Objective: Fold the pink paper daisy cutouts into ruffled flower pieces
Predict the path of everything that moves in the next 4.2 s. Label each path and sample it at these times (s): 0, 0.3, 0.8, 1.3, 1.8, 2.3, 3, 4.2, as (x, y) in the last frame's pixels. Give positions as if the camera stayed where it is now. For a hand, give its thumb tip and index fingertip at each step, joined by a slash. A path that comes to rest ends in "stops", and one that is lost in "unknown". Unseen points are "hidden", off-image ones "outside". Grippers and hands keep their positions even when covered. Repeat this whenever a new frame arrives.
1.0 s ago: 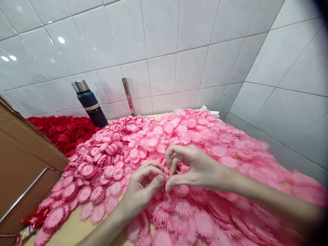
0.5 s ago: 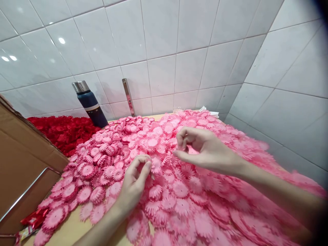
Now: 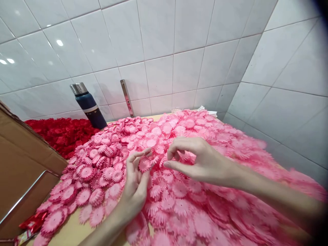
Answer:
pink paper daisy cutout: (155, 171) (155, 175) (159, 173) (163, 175) (161, 168) (163, 172) (163, 172) (149, 167)
right hand: (166, 163)/(170, 164) (161, 181)/(158, 181) (161, 177)/(164, 183) (164, 174)/(166, 182) (168, 169)/(172, 177) (163, 175)/(169, 178) (170, 173)/(177, 175) (168, 161)/(190, 161)

